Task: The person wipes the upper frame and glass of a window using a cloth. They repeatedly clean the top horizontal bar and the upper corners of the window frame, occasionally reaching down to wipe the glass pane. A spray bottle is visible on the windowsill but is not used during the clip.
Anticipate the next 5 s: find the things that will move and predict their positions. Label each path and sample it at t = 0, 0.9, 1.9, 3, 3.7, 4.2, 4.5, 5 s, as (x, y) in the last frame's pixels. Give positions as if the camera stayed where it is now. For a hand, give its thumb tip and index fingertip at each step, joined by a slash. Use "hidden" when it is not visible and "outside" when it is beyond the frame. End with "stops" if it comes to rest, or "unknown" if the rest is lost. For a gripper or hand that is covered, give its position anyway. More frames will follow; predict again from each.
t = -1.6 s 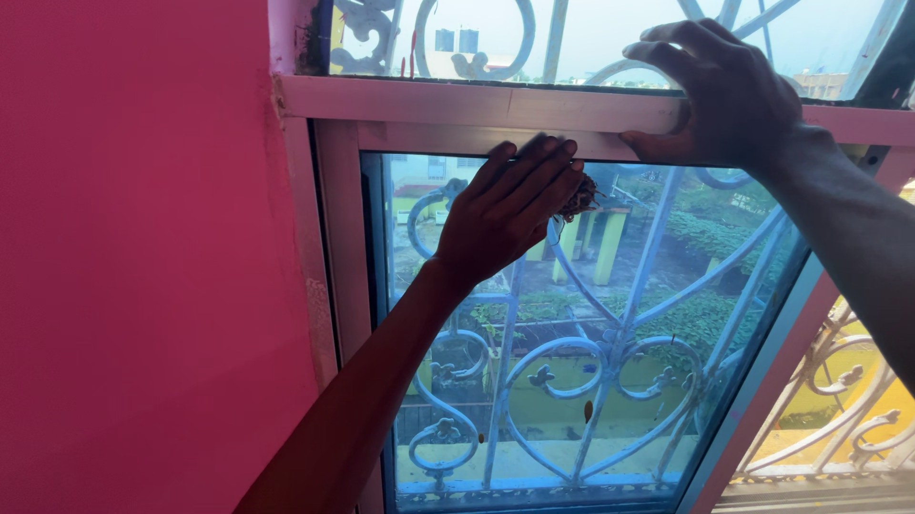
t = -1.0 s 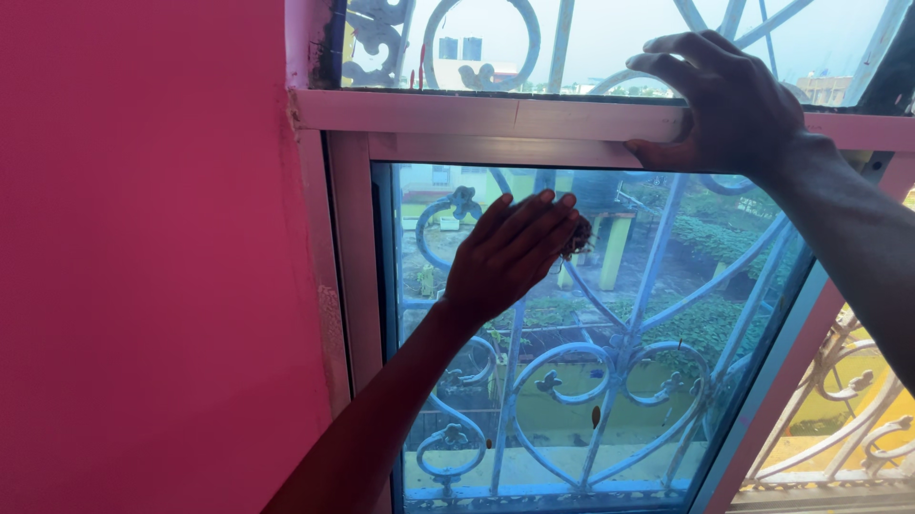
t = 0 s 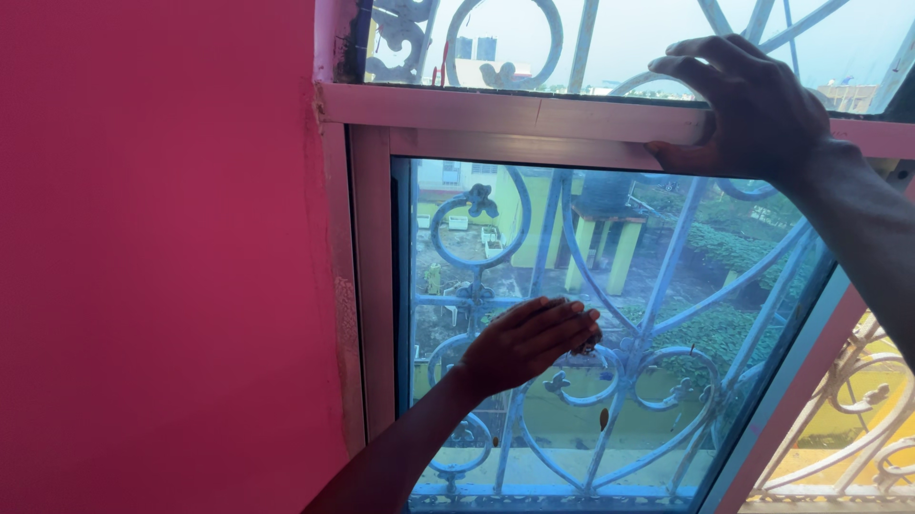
crumpled grey cleaning cloth: (580, 336) (539, 266) (495, 218) (504, 292) (511, 344) (513, 368) (506, 382) (512, 356)
left hand: (565, 341)/(591, 322) (512, 270)/(545, 251) (481, 223)/(499, 196) (493, 290)/(519, 274) (506, 352)/(530, 332) (505, 381)/(533, 363) (509, 399)/(535, 384) (505, 357)/(533, 347)

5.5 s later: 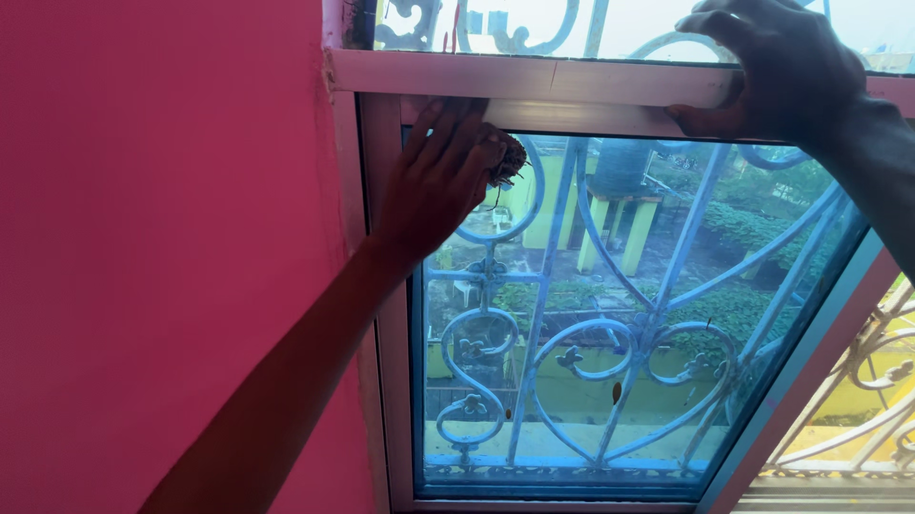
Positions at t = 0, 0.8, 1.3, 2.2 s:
crumpled grey cleaning cloth: (500, 154) (496, 170) (484, 201) (484, 278)
left hand: (482, 163)/(491, 138) (491, 189)/(504, 145) (484, 218)/(491, 181) (478, 294)/(488, 260)
right hand: (667, 117)/(686, 28) (669, 117)/(688, 38) (665, 123)/(683, 49) (670, 118)/(686, 47)

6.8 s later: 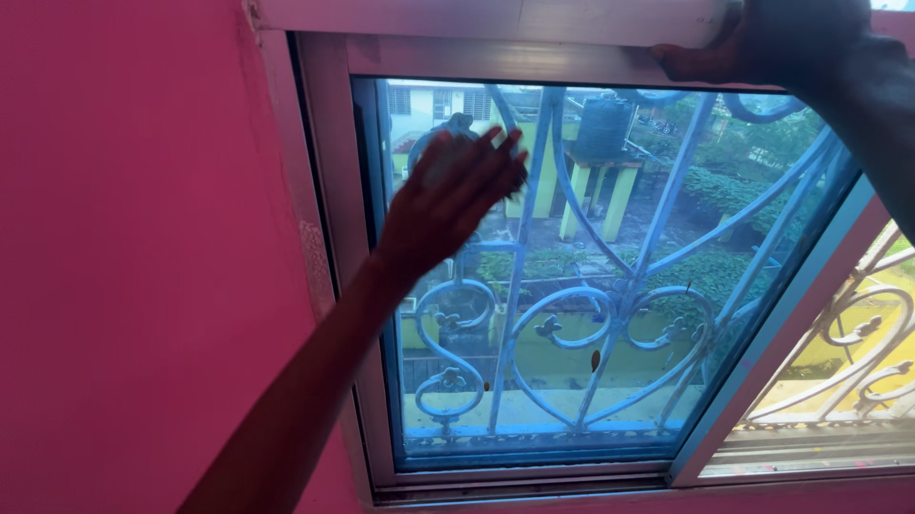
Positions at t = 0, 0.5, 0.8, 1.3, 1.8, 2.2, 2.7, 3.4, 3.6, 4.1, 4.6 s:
crumpled grey cleaning cloth: (486, 164) (473, 114) (469, 130) (471, 183) (471, 240) (464, 262) (462, 292) (464, 307) (467, 318) (543, 111) (646, 5)
left hand: (498, 181)/(527, 157) (468, 125)/(478, 71) (450, 146)/(473, 94) (457, 200)/(478, 158) (451, 255)/(477, 218) (442, 279)/(468, 244) (441, 309)/(467, 274) (444, 323)/(471, 295) (456, 322)/(481, 305) (523, 118)/(567, 76) (637, 13)/outside

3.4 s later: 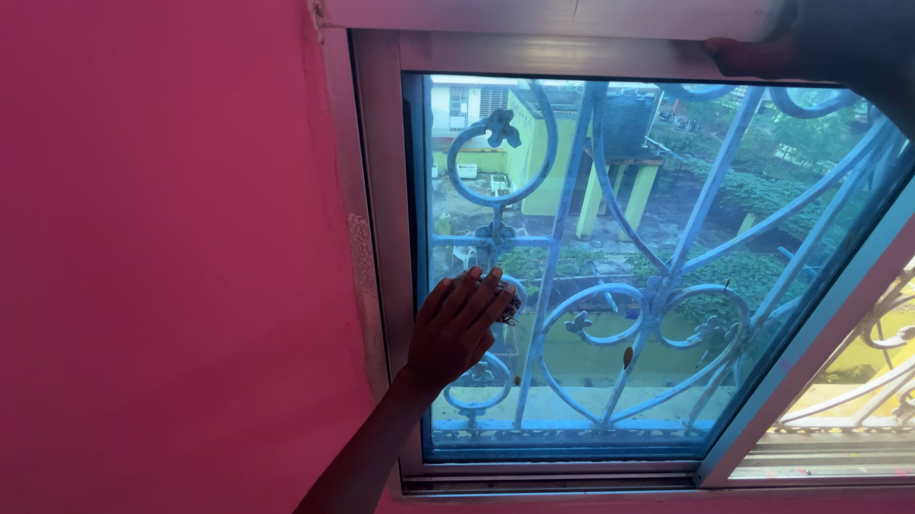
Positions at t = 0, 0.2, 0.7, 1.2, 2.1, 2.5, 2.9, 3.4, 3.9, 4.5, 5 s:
crumpled grey cleaning cloth: (502, 301) (505, 312) (600, 106) outside (596, 13) (576, 16) (415, 11) (417, 5) (583, 31) (710, 6) (700, 13)
left hand: (481, 316)/(509, 289) (492, 316)/(519, 300) (577, 113)/(631, 71) (700, 6)/outside (383, 36)/outside (365, 44)/outside (368, 44)/outside (376, 33)/outside outside outside outside
right hand: (709, 61)/(717, 21) (701, 73)/(701, 33) (714, 64)/outside (722, 71)/outside (580, 57)/outside (558, 8)/outside (408, 1)/outside (410, 24)/outside (577, 30)/outside (698, 17)/outside (695, 27)/outside

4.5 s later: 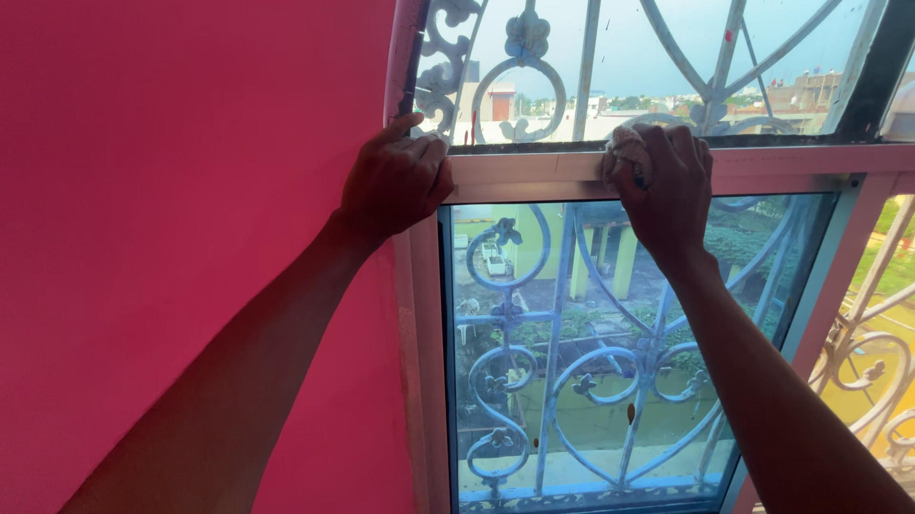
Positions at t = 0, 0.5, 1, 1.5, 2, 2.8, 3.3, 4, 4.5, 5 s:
crumpled grey cleaning cloth: (628, 156) (623, 158) (622, 157) (621, 155) (479, 158) (546, 161) (610, 157) (671, 155) (700, 160) (724, 160)
left hand: (446, 157)/(435, 154) (518, 148)/(531, 110) (521, 168)/(519, 148) (506, 148)/(502, 147) (492, 87)/(499, 132) (495, 129)/(495, 140) stops
right hand: (622, 161)/(632, 135) (622, 165)/(632, 139) (619, 163)/(632, 138) (618, 159)/(629, 138) (473, 167)/(494, 141) (538, 173)/(551, 137) (608, 167)/(617, 134) (672, 168)/(680, 131) (695, 168)/(707, 133) (722, 170)/(733, 134)

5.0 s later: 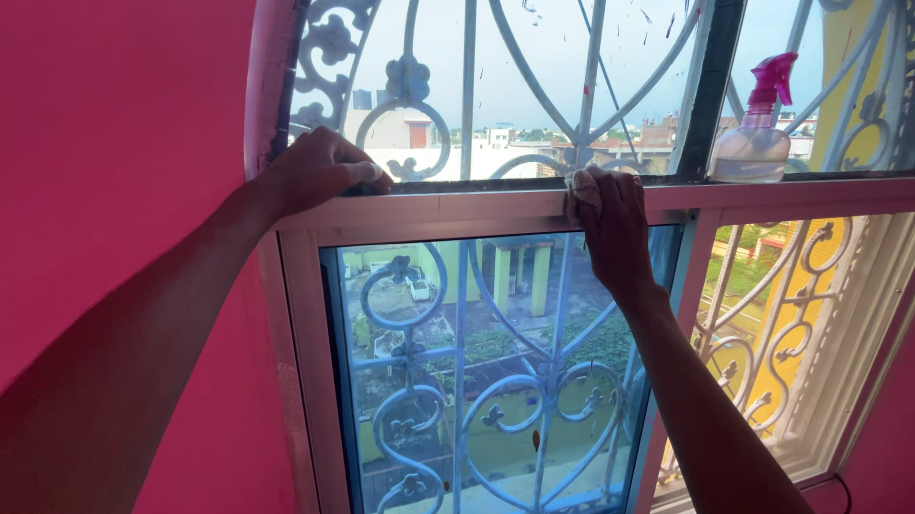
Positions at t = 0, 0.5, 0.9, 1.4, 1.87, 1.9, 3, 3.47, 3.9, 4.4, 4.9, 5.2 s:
crumpled grey cleaning cloth: (585, 193) (610, 190) (622, 188) (661, 185) (693, 180) (696, 180) (672, 182) (648, 185) (617, 183) (587, 184) (552, 186) (542, 184)
left hand: (376, 172)/(381, 184) (392, 201)/(367, 189) (389, 202)/(368, 188) (391, 199)/(367, 189) (389, 197)/(368, 187) (389, 197)/(368, 188) (383, 144)/(372, 187) (385, 147)/(373, 183) (379, 160)/(377, 184) (372, 164)/(375, 184) stops
right hand: (584, 201)/(589, 170) (609, 197)/(611, 170) (619, 195)/(625, 169) (658, 190)/(661, 169) (691, 184)/(694, 166) (692, 183)/(696, 166) (671, 182)/(675, 171) (646, 185)/(653, 173) (615, 187)/(621, 175) (582, 188)/(592, 177) (547, 191)/(560, 182) (536, 191)/(548, 180)

